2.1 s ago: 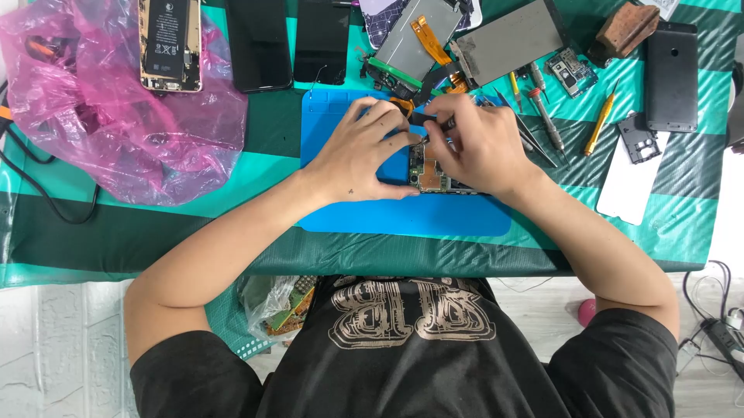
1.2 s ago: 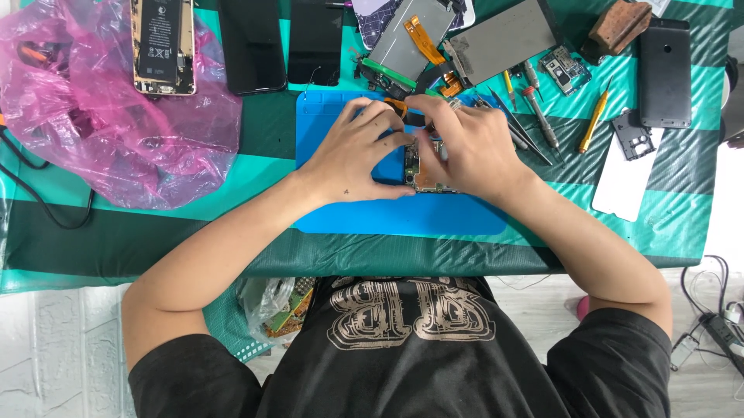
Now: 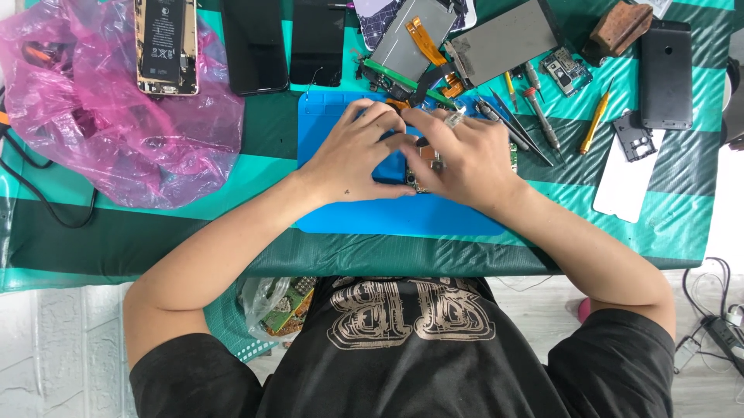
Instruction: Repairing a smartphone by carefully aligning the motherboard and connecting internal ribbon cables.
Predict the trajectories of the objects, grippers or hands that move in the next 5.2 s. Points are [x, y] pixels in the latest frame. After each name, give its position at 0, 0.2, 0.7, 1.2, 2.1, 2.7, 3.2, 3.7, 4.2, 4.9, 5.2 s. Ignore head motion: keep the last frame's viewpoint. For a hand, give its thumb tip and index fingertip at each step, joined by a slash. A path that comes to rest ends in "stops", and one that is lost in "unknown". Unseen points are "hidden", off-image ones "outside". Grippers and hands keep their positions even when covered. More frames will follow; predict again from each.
black and silver precision screwdriver: [437, 147] [437, 151] [438, 160] [434, 146] [433, 143] [436, 140] [438, 134] [440, 131] [451, 123] [457, 116] [454, 116]
left hand: [417, 188]/[406, 146] [416, 190]/[411, 145] [418, 190]/[413, 145] [417, 190]/[411, 145] [416, 187]/[411, 145] [418, 189]/[410, 145] [418, 190]/[413, 145] [419, 191]/[412, 145] [419, 177]/[413, 150] [412, 160]/[409, 155] [410, 157]/[405, 154]
right hand: [410, 143]/[399, 114] [429, 131]/[409, 104] [421, 139]/[394, 107] [414, 138]/[403, 97] [415, 135]/[412, 86] [431, 140]/[405, 91] [433, 133]/[413, 92] [430, 126]/[416, 98] [439, 121]/[428, 99] [448, 114]/[440, 94] [443, 114]/[436, 97]

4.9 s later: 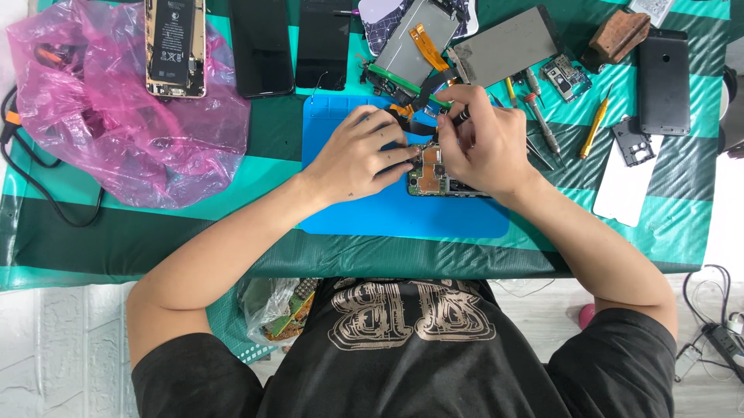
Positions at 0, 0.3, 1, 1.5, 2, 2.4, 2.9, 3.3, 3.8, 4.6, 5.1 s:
black and silver precision screwdriver: [458, 120] [455, 120] [454, 125] [464, 113] [463, 112] [467, 115] [464, 103] [467, 101] [465, 101] [459, 107] [464, 100]
left hand: [414, 162]/[411, 158] [412, 160]/[407, 157] [416, 158]/[403, 155] [388, 117]/[387, 117] [376, 106]/[376, 102] [374, 106]/[377, 102] [414, 153]/[404, 140] [420, 196]/[413, 148] [420, 195]/[416, 143] [416, 196]/[432, 158] [417, 195]/[430, 162]
right hand: [449, 118]/[441, 98] [444, 118]/[438, 101] [440, 126]/[435, 109] [452, 108]/[450, 92] [443, 110]/[450, 96] [450, 117]/[449, 99] [444, 97]/[454, 81] [454, 87]/[457, 77] [451, 89]/[456, 77] [442, 98]/[446, 88] [452, 87]/[457, 78]

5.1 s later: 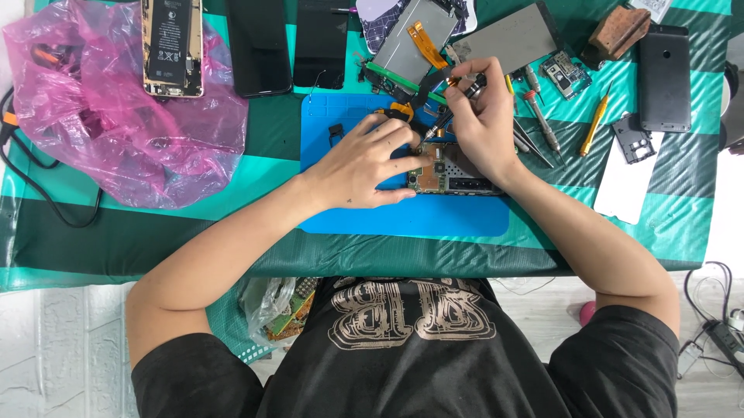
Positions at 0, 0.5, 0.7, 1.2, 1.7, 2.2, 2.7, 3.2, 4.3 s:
black and silver precision screwdriver: [463, 99] [443, 82] [420, 101] [417, 101] [419, 99] [419, 99] [417, 101] [416, 103] [423, 98]
left hand: [416, 194]/[429, 161] [413, 173]/[418, 167] [407, 166]/[419, 169] [407, 164]/[417, 167] [388, 136]/[391, 133] [405, 157]/[415, 158] [404, 153]/[413, 155] [402, 154]/[402, 157] [404, 149]/[416, 151]
right hand: [450, 85]/[455, 76] [452, 79]/[468, 91] [418, 110]/[442, 111] [420, 109]/[433, 109] [422, 106]/[436, 107] [422, 107]/[436, 108] [420, 109]/[433, 110] [418, 111]/[432, 114] [425, 105]/[440, 110]

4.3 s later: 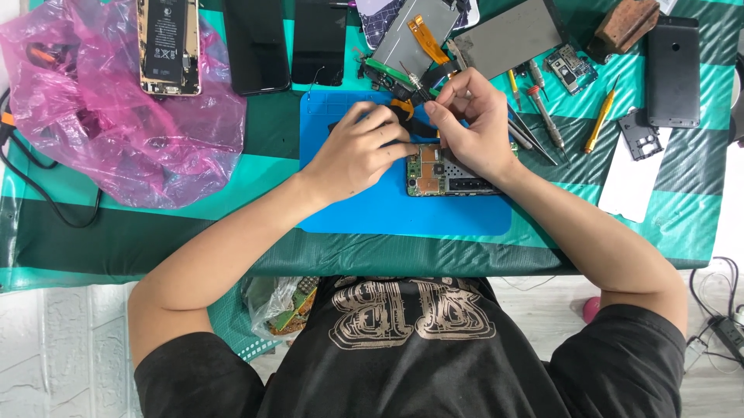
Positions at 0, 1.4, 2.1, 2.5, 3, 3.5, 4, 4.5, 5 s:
left hand: [405, 146]/[417, 148] [409, 148]/[414, 148] [411, 154]/[417, 152] [406, 149]/[410, 153] [406, 151]/[406, 155] [407, 151]/[409, 152] [394, 131]/[395, 130] [402, 144]/[404, 146] [413, 144]/[410, 148]

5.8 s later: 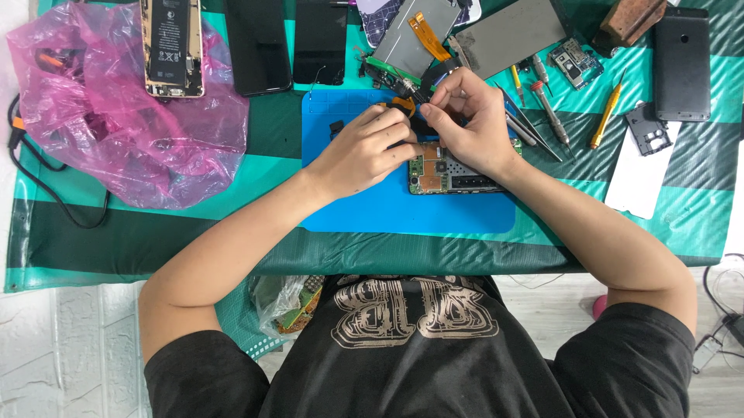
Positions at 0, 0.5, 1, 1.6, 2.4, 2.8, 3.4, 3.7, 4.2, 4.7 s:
black and silver precision screwdriver: [420, 98] [419, 98] [419, 98] [418, 100] [419, 99] [418, 100] [418, 100] [424, 92] [439, 97] [441, 97]
green motherboard with copper shield: [429, 168] [429, 168] [429, 168] [429, 168] [429, 168] [429, 168] [428, 167] [425, 169] [414, 170] [419, 175]
left hand: [414, 150]/[413, 152] [413, 149]/[416, 150] [413, 147]/[421, 149] [411, 149]/[415, 150] [401, 130]/[403, 128] [401, 129]/[396, 130] [428, 195]/[419, 139] [425, 197]/[415, 142] [413, 198]/[412, 150] [417, 206]/[416, 153]
right hand: [422, 105]/[434, 105] [420, 104]/[433, 104] [421, 106]/[433, 106] [420, 106]/[432, 106] [420, 104]/[434, 107] [419, 107]/[433, 107] [420, 107]/[434, 108] [427, 100]/[441, 98] [455, 114]/[437, 105] [428, 196]/[435, 148]

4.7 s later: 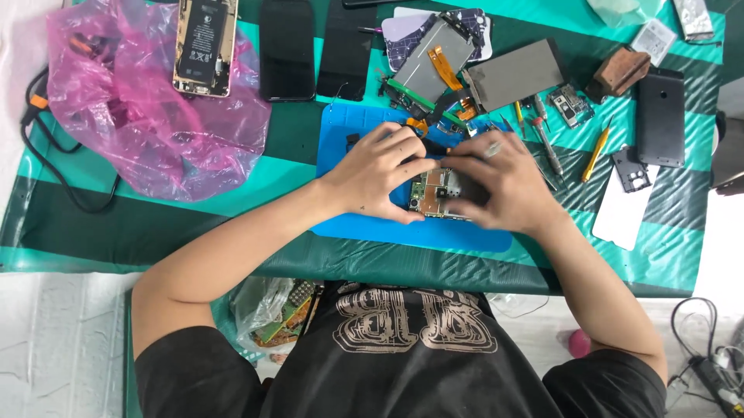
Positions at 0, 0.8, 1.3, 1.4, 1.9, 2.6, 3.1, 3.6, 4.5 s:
opened smartphone chassis: [459, 195] [465, 173] [466, 170] [467, 169] [465, 168] [467, 172] stops
green motherboard with copper shield: [430, 190] [435, 169] [436, 167] [437, 166] [436, 164] [437, 167] stops
left hand: [425, 220]/[428, 170] [430, 190]/[425, 150] [433, 186]/[428, 150] [433, 187]/[426, 153] [426, 182]/[425, 147] [426, 181]/[426, 154] [429, 177]/[428, 158] [431, 177]/[429, 160] [429, 179]/[435, 155]
right hand: [438, 210]/[446, 166] [439, 191]/[449, 147] [441, 186]/[454, 149] [442, 185]/[456, 152] [462, 162]/[459, 149] [459, 170]/[461, 152] [467, 167]/[460, 156] [471, 169]/[458, 162] [462, 167]/[462, 161]

